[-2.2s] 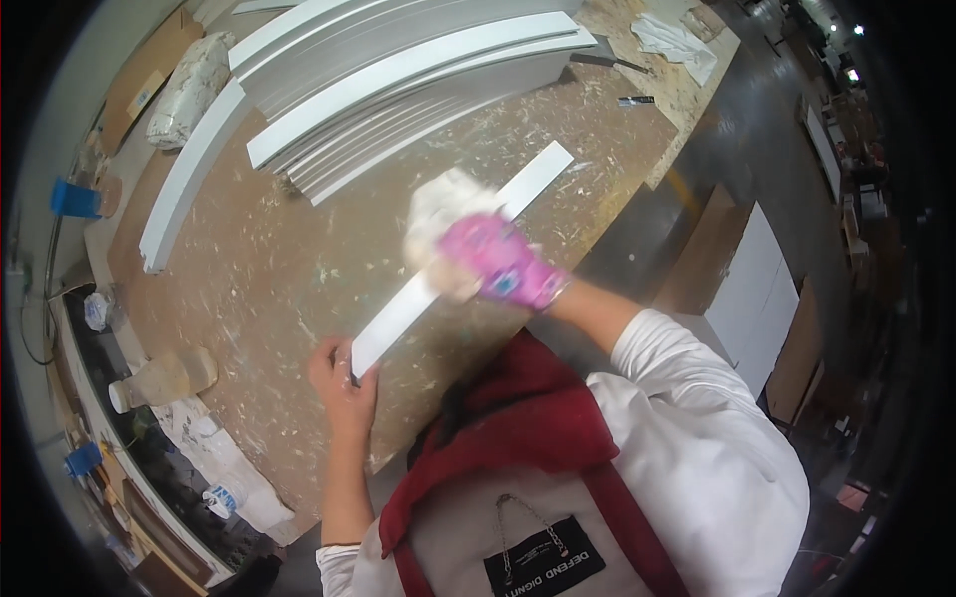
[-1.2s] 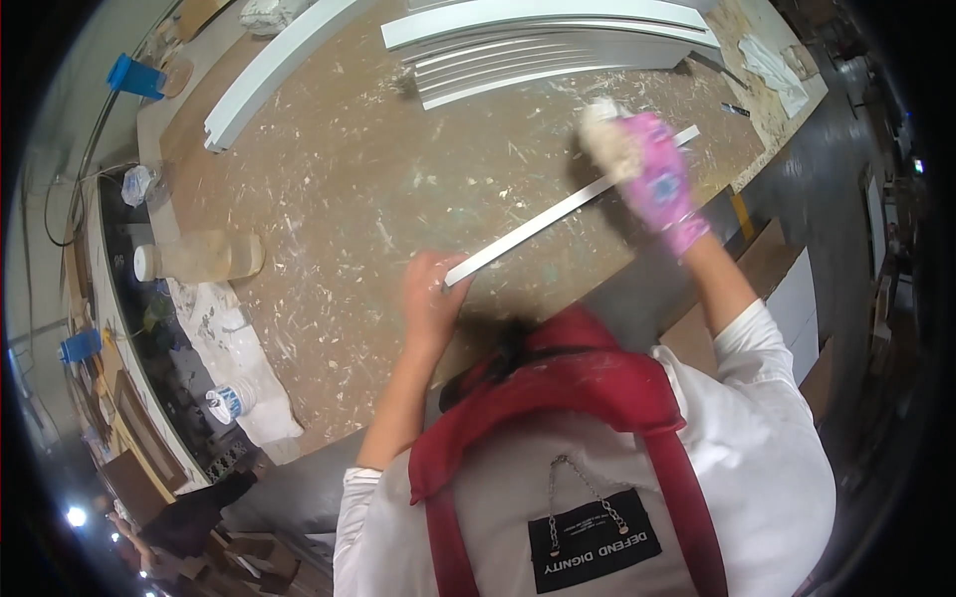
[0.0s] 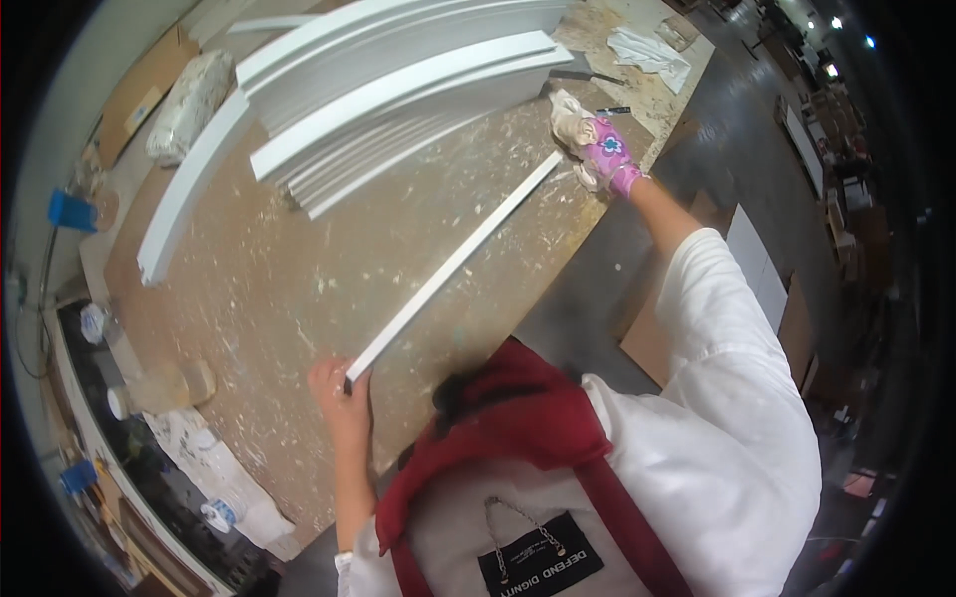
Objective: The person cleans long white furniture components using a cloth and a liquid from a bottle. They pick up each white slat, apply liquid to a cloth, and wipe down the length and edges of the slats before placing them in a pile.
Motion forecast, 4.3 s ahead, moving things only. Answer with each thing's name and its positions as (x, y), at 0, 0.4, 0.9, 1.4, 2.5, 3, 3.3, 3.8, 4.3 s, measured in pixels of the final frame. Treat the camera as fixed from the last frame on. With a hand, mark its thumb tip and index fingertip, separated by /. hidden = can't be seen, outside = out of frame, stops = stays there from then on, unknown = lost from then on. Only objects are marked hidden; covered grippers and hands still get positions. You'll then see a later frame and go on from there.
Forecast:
stained white cloth: (572, 127) (566, 131) (568, 137) (570, 138) (558, 163) (617, 151) (440, 268) (537, 145) (537, 159)
long white slat: (453, 264) (450, 274) (178, 201) (203, 181) (197, 203) stops
long white slat: (400, 87) (400, 87) (400, 87) (400, 87) (407, 190) (412, 239) (433, 263) (444, 293) (463, 291)
long white slat: hidden hidden hidden hidden (413, 207) (414, 226) (411, 241) stops
long white slat: hidden hidden hidden hidden (420, 162) (404, 204) stops
left hand: (366, 378)/(352, 365) (423, 316)/(411, 302) (177, 234)/(169, 230) (202, 199)/(190, 187) (307, 296)/(284, 275) (331, 349)/(298, 331) (377, 382)/(346, 361) (375, 400)/(351, 377) (386, 402)/(365, 377)
right hand: (558, 128)/(553, 122) (554, 154)/(559, 138) (562, 159)/(569, 144) (573, 152)/(576, 141) (561, 143)/(546, 127) (628, 141)/(624, 125) (458, 295)/(436, 275) (529, 156)/(526, 140) (539, 189)/(538, 176)

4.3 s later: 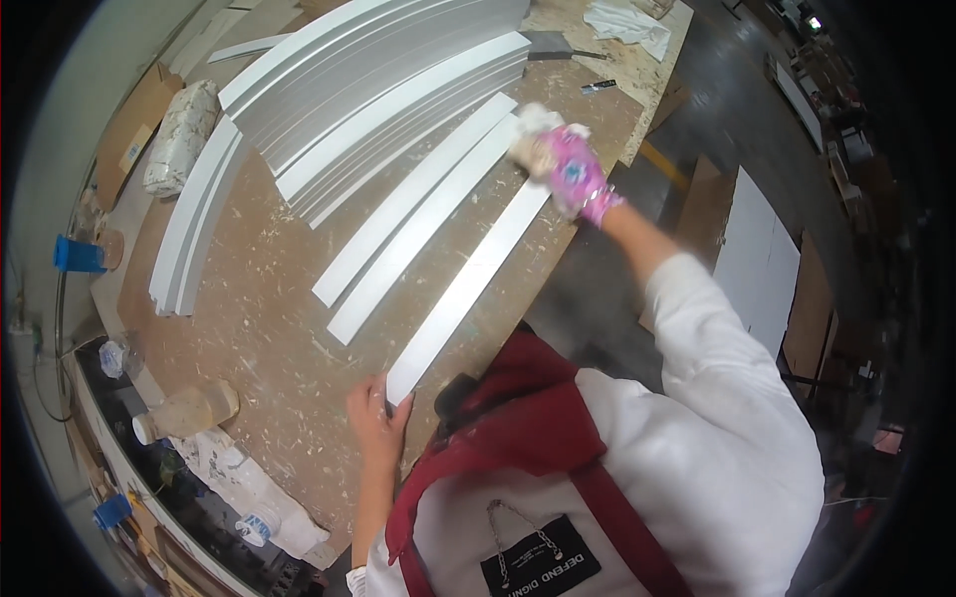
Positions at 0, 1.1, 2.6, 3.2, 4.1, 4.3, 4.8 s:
stained white cloth: (535, 142) (284, 397) (301, 341) (404, 257) (454, 258) (488, 215) (461, 218)
long white slat: (472, 279) (422, 326) (422, 326) (422, 326) (449, 300) (467, 278) (427, 312)
clear plastic bottle with white cap: (188, 412) (188, 412) (208, 408) (182, 401) stops
left hand: (408, 399)/(384, 375) (244, 410)/(252, 387) (222, 403)/(219, 359) (193, 390)/(168, 396) (404, 388)/(377, 371) (398, 398)/(372, 378) (386, 382)/(368, 373)
right hand: (540, 171)/(537, 159) (312, 386)/(291, 342) (301, 308)/(282, 317) (458, 225)/(420, 245) (478, 293)/(467, 278) (499, 240)/(495, 223) (491, 253)/(462, 230)

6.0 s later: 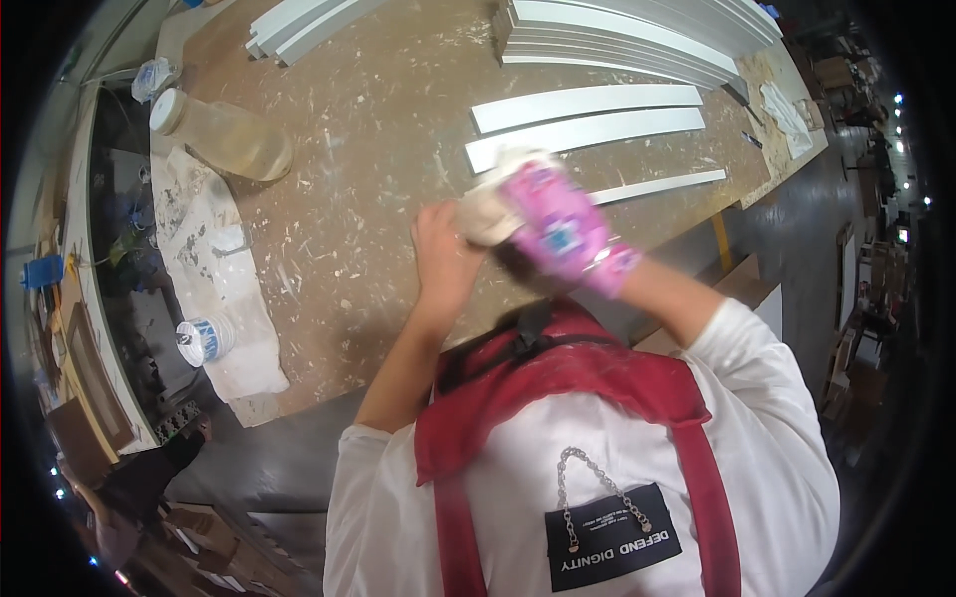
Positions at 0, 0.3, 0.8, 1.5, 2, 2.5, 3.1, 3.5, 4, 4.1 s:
stained white cloth: (496, 201) (576, 177) (673, 150) (728, 162) (569, 194) (648, 169) (686, 153) (691, 143) (705, 146) (696, 144)
long white slat: (600, 197) (627, 192) (653, 186) (653, 182) (647, 198) (639, 200) (637, 190) (630, 190) stops
left hand: (490, 234)/(474, 211) (484, 239)/(474, 222) (466, 240)/(460, 231) (453, 231)/(458, 213) (456, 263)/(454, 223) (454, 259)/(455, 224) (465, 263)/(462, 227) stops
right hand: (506, 229)/(504, 199) (548, 213)/(545, 201) (675, 173)/(671, 159) (729, 186)/(734, 169) (602, 211)/(596, 195) (666, 191)/(669, 172) (686, 168)/(688, 159) (692, 158)/(698, 145) (705, 164)/(712, 147) (703, 162)/(708, 152)

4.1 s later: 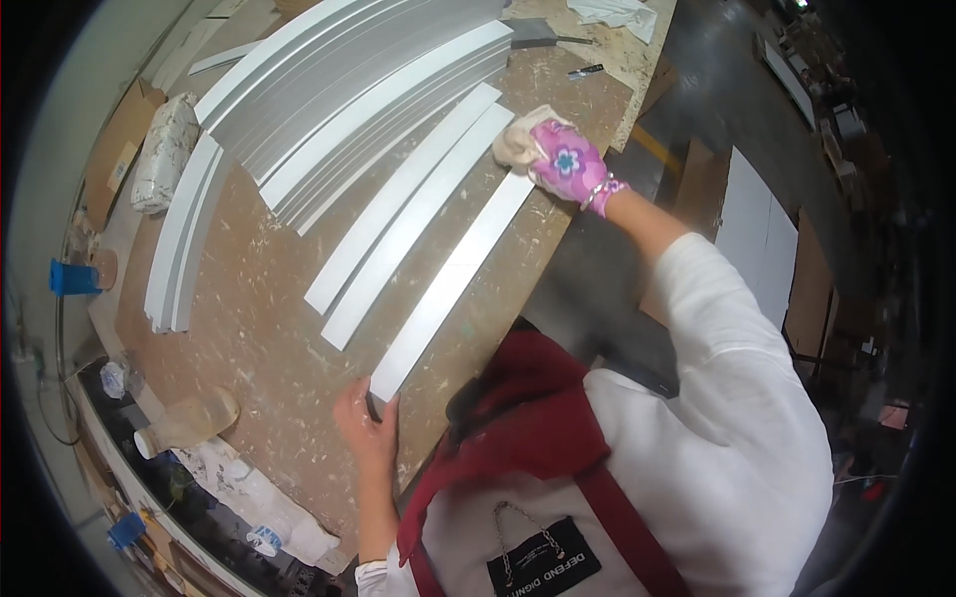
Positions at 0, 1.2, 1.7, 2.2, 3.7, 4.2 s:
stained white cloth: (523, 139) (405, 314) (369, 359) (437, 270) (396, 254) (532, 171)
long white slat: (457, 272) (425, 312) (430, 317) (438, 316) (432, 317) (449, 303)
left hand: (391, 400)/(367, 382) (408, 389)/(350, 358) (402, 389)/(345, 360) (420, 389)/(377, 362) (410, 390)/(362, 370) (399, 389)/(348, 364)
right hand: (541, 151)/(541, 134) (420, 350)/(409, 322) (384, 375)/(378, 363) (444, 294)/(425, 267) (389, 271)/(376, 252) (523, 208)/(514, 190)

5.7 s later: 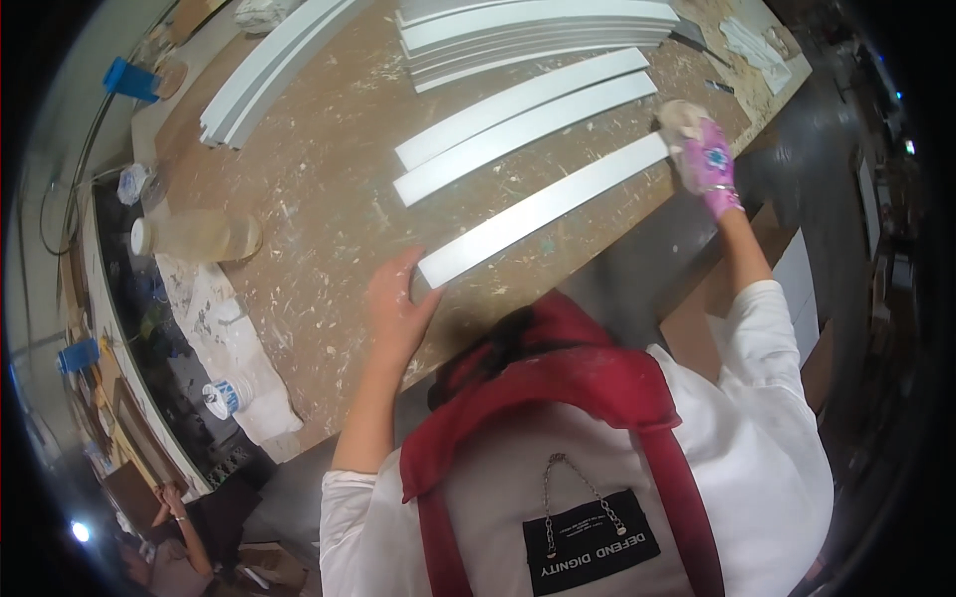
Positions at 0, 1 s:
stained white cloth: (681, 131) (422, 265)
right hand: (681, 140)/(684, 120) (474, 269)/(449, 231)

